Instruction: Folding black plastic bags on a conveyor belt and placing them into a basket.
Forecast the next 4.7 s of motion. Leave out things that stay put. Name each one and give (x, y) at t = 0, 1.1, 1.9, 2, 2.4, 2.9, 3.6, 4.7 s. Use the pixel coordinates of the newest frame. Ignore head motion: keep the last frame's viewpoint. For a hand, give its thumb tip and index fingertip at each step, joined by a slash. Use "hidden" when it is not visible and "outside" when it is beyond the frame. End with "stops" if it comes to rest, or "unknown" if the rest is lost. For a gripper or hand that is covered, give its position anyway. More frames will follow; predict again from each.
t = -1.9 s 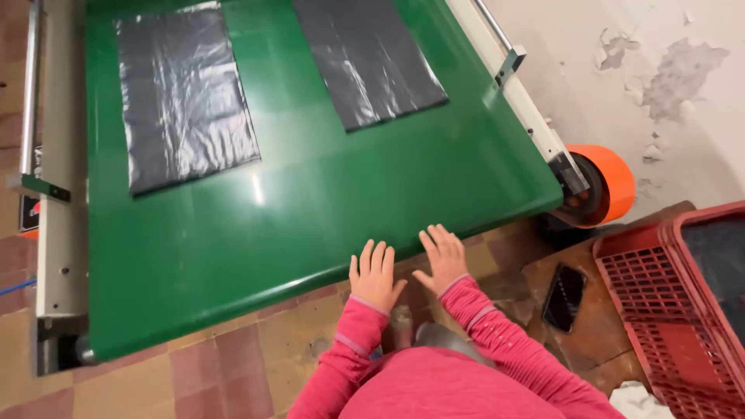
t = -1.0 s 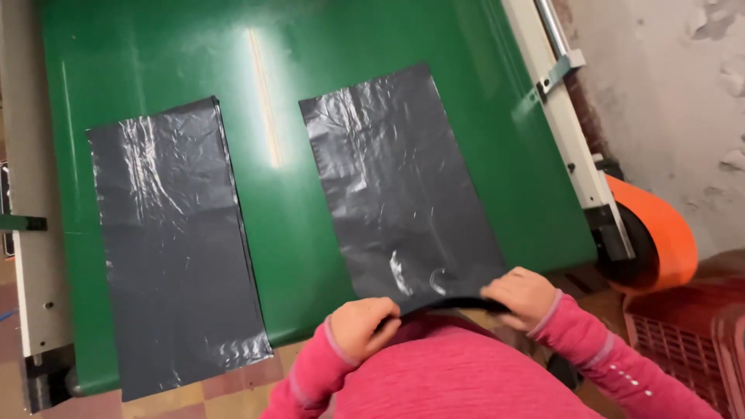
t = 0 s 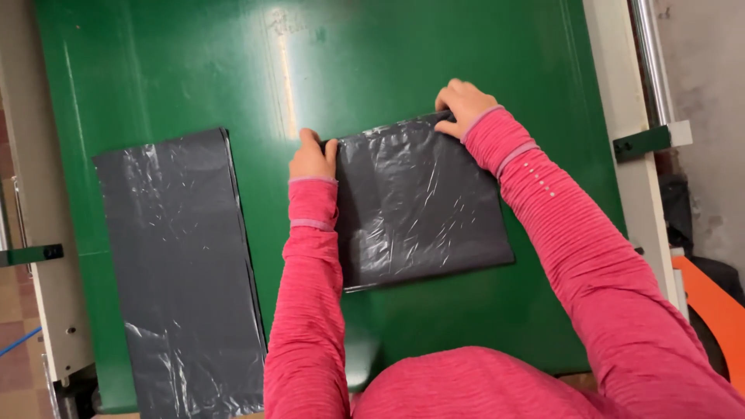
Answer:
black plastic bag: (421, 200) (438, 242) (457, 231) (467, 227) (526, 243) stops
black plastic bag: (184, 277) (184, 277) (184, 277) (184, 277) (184, 277) (240, 337) (271, 251) (307, 317)
left hand: (332, 137)/(313, 137) (390, 294)/(386, 280) (415, 235)/(399, 233) (392, 268)/(369, 254) outside/(244, 403) outside (169, 225)/(149, 221) (279, 357)/(273, 350)
right hand: (438, 127)/(443, 110) (455, 286)/(441, 264) (499, 255)/(485, 243) (505, 277)/(516, 256) (324, 417)/outside (346, 400)/(344, 391) (278, 192)/(282, 177) (302, 368)/(285, 355)

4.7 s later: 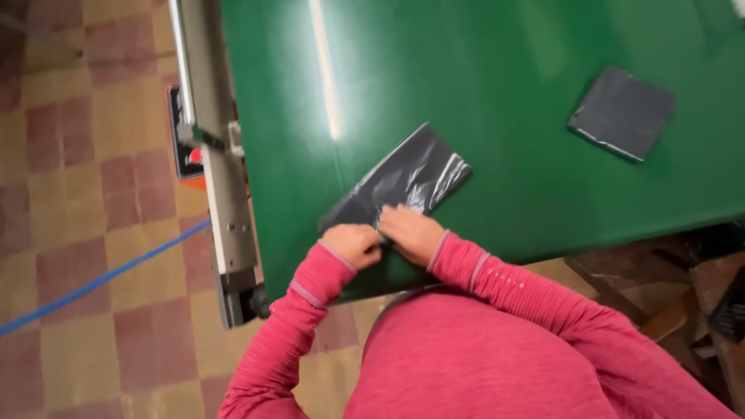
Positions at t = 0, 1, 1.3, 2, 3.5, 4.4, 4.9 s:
black plastic bag: (622, 113) (622, 113) (594, 99) (533, 128) hidden hidden hidden
black plastic bag: (399, 186) (484, 163) (586, 96) (517, 125) outside stops
black plastic bag: hidden hidden hidden hidden outside outside (577, 96)
left hand: (372, 239)/(366, 234) (506, 150)/(496, 141) (602, 57)/(580, 63) (540, 102)/(526, 94) (527, 299)/(528, 283) (547, 275)/(553, 223) (534, 163)/(527, 164)
right hand: (397, 241)/(382, 225) (517, 171)/(525, 158) (655, 83)/(702, 56) (594, 103)/(623, 45) (532, 261)/(548, 221) (600, 257)/(630, 205) (699, 125)/(694, 116)

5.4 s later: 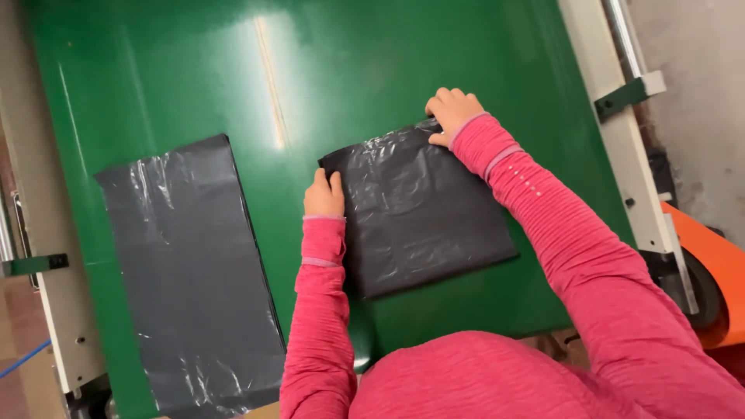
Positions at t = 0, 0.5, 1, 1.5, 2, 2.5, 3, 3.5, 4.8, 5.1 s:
black plastic bag: (419, 209) (418, 244) (433, 264) (462, 242) (476, 238) (516, 265) stops
black plastic bag: (192, 279) (192, 279) (192, 279) (192, 279) (192, 279) (192, 279) (188, 392) (230, 282) (263, 308) (291, 284)
left hand: (335, 172)/(325, 172) (321, 217)/(366, 204) (388, 311)/(367, 286) (431, 237)/(429, 253) (445, 239)/(419, 232) (199, 404)/(210, 407) outside (142, 272)/(130, 262) (241, 369)/(240, 359) (252, 274)/(271, 293)
right hand: (430, 138)/(431, 117) (452, 198)/(451, 194) (489, 284)/(483, 274) (462, 280)/(454, 266) (502, 281)/(509, 262) (332, 381)/(296, 383) (319, 404)/(310, 396) (243, 225)/(245, 218) (258, 372)/(234, 353) (311, 318)/(305, 306)

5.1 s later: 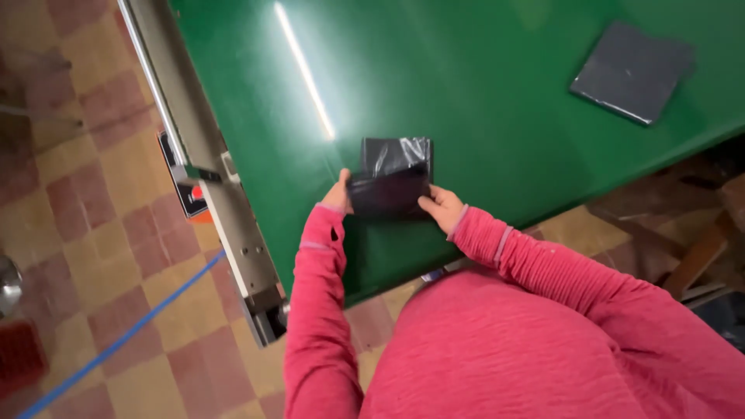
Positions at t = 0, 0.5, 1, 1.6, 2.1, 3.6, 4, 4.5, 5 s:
black plastic bag: (632, 72) (632, 72) (632, 72) (605, 105) outside hidden hidden hidden hidden
black plastic bag: (390, 180) (399, 183) (571, 123) (581, 104) outside outside stops
left hand: (354, 175)/(373, 194) (378, 174)/(362, 181) (559, 102)/(544, 106) (594, 82)/(565, 69) outside unknown
right hand: (417, 203)/(409, 193) (424, 178)/(424, 182) (623, 124)/(673, 90) (640, 109)/(685, 70) outside (588, 176)/(592, 163) (564, 173)/(566, 162) (605, 171)/(624, 152) (615, 53)/(616, 42)

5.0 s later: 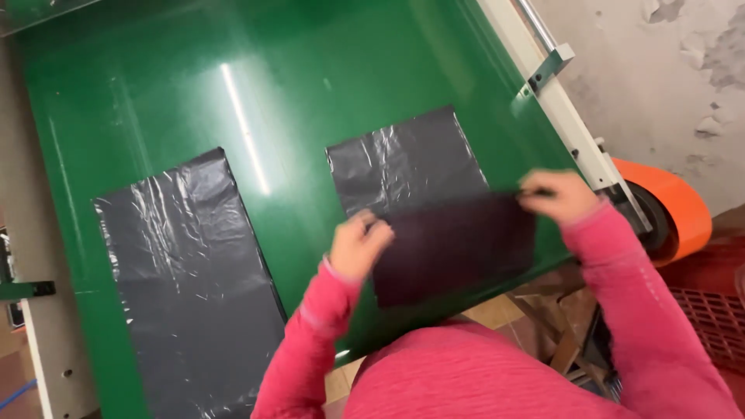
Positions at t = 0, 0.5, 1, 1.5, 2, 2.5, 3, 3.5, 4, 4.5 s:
black plastic bag: (428, 209) (426, 161) (420, 163) (448, 181) (448, 205) (445, 219) (473, 211) stops
black plastic bag: (186, 297) (186, 297) (186, 297) (186, 297) (186, 297) (186, 297) (186, 297) outside (173, 298) (161, 287)
left hand: (389, 231)/(387, 231) (344, 147)/(330, 148) (320, 189)/(355, 174) (400, 241)/(394, 229) (411, 182)/(409, 203) (378, 233)/(358, 227) outside outside (124, 277)/(118, 270) (153, 273)/(142, 265)
right hand: (525, 207)/(526, 197) (432, 124)/(433, 102) (468, 170)/(462, 164) (462, 226)/(455, 204) (454, 240)/(451, 230) (469, 233)/(480, 219) (298, 398)/(262, 403) (305, 385)/(295, 376) (247, 215)/(251, 204) (241, 215)/(241, 198)

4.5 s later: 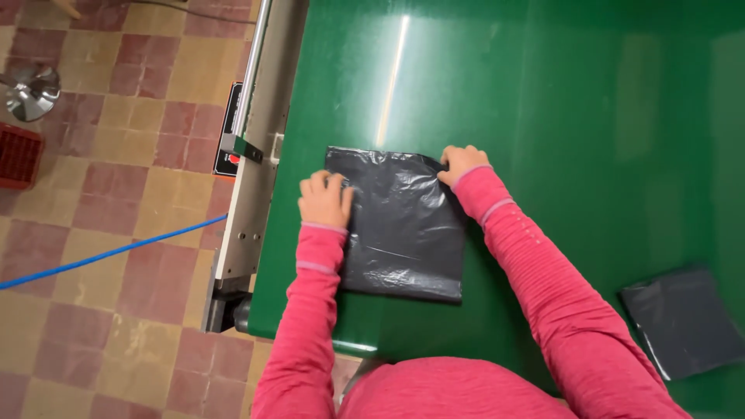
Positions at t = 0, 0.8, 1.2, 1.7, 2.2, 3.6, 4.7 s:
black plastic bag: (681, 322) (681, 322) (681, 322) (681, 322) (681, 322) outside hidden
black plastic bag: (396, 223) (414, 240) (442, 258) (454, 240) (634, 299) outside hidden
left hand: (353, 189)/(347, 178) (357, 276)/(350, 252) (419, 282)/(415, 284) (444, 236)/(424, 222) (662, 304)/(638, 289) outside (474, 411)/(465, 387)
right hand: (441, 172)/(449, 157) (466, 284)/(461, 273) (425, 315)/(416, 305) (474, 259)/(469, 257) (651, 337)/(713, 329) outside (545, 383)/(567, 362)

